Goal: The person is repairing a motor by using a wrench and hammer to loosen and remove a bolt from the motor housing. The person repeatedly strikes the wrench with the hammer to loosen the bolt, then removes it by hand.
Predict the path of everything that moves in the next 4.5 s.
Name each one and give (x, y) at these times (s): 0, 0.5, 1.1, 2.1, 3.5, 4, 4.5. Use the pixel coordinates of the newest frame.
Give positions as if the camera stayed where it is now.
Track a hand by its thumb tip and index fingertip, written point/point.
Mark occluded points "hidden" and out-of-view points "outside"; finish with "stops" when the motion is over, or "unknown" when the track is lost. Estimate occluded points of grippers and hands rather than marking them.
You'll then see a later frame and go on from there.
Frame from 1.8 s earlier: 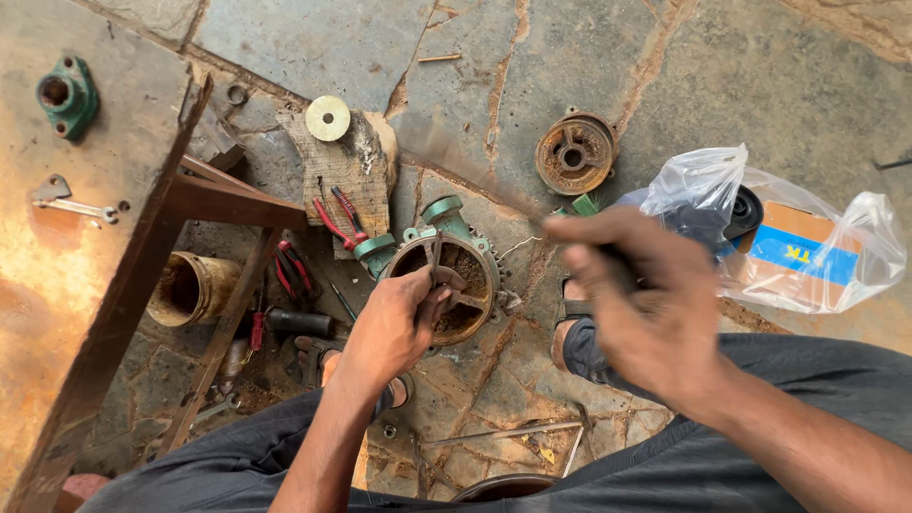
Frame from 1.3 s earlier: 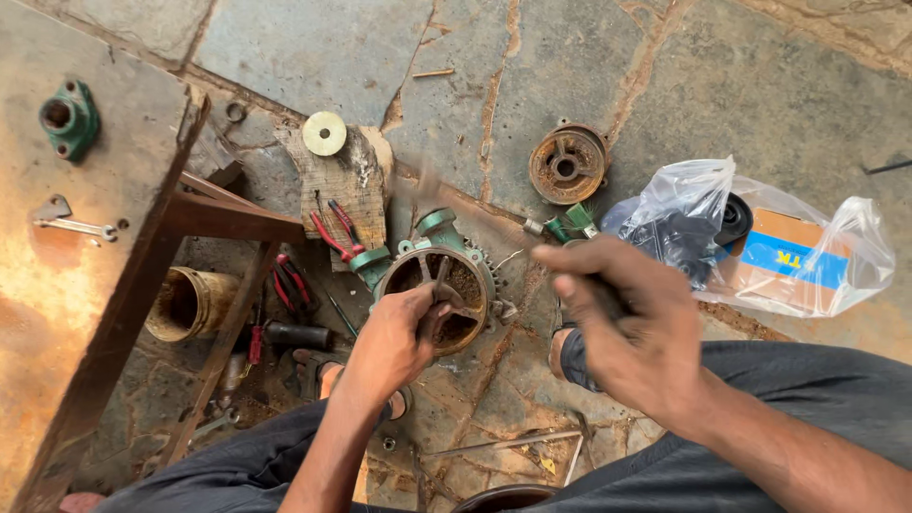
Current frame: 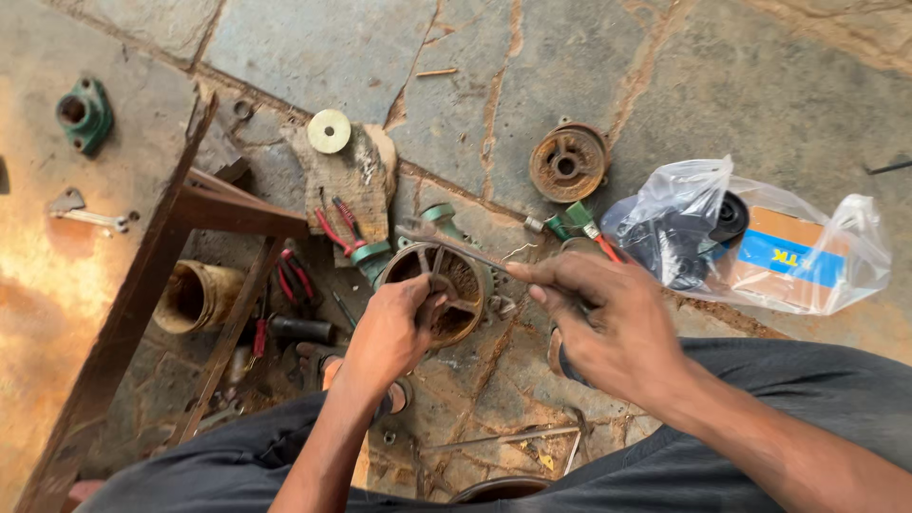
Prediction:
metal hammer with dark grip: (492, 262) (483, 282) (565, 232) (634, 396) (613, 368) (635, 355) (623, 381)
long steel rod (chisel): (426, 275) (422, 284) (317, 292) (494, 349) (490, 341) (496, 345) (491, 337)
left hand: (445, 301)/(445, 297) (434, 310)/(437, 302) (352, 289)/(357, 270) (474, 365)/(477, 321) (469, 356)/(472, 316) (480, 361)/(480, 320) (473, 357)/(474, 315)
right hand: (550, 292)/(531, 273) (526, 311)/(509, 297) (566, 272)/(546, 304) (578, 390)/(603, 423) (577, 367)/(606, 395) (582, 362)/(599, 396) (573, 363)/(605, 396)

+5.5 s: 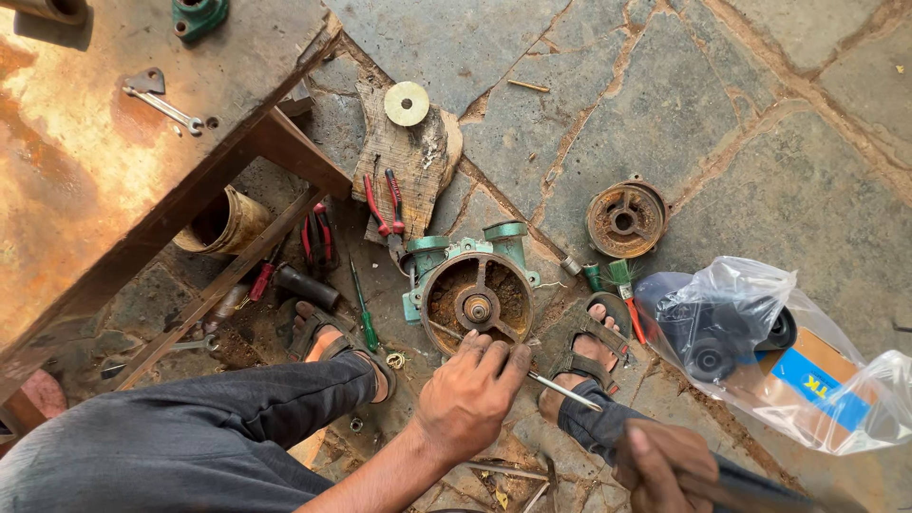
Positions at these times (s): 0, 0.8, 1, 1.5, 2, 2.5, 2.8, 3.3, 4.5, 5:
metal hammer with dark grip: (698, 486) (668, 451) (639, 454) (629, 454) (631, 426) (644, 492) (640, 464) (615, 471) (608, 492) (572, 496)
long steel rod (chisel): (529, 373) (531, 373) (528, 365) (522, 369) (517, 371) (513, 373) (514, 374) (503, 369) (520, 389) (506, 380)
left hand: (504, 382)/(519, 345) (508, 382)/(521, 344) (506, 378)/(521, 340) (499, 378)/(517, 343) (502, 381)/(518, 347) (496, 376)/(513, 342) (498, 376)/(520, 349) (492, 376)/(514, 343) (514, 388)/(546, 355) (500, 383)/(529, 356)
right hand: (627, 421)/(616, 453) (606, 419)/(610, 456) (601, 416)/(606, 443) (587, 425)/(590, 455) (579, 434)/(608, 472) (586, 436)/(598, 475) (576, 434)/(603, 463) (569, 443)/(568, 433) (583, 448)/(605, 482) (570, 435)/(593, 470)

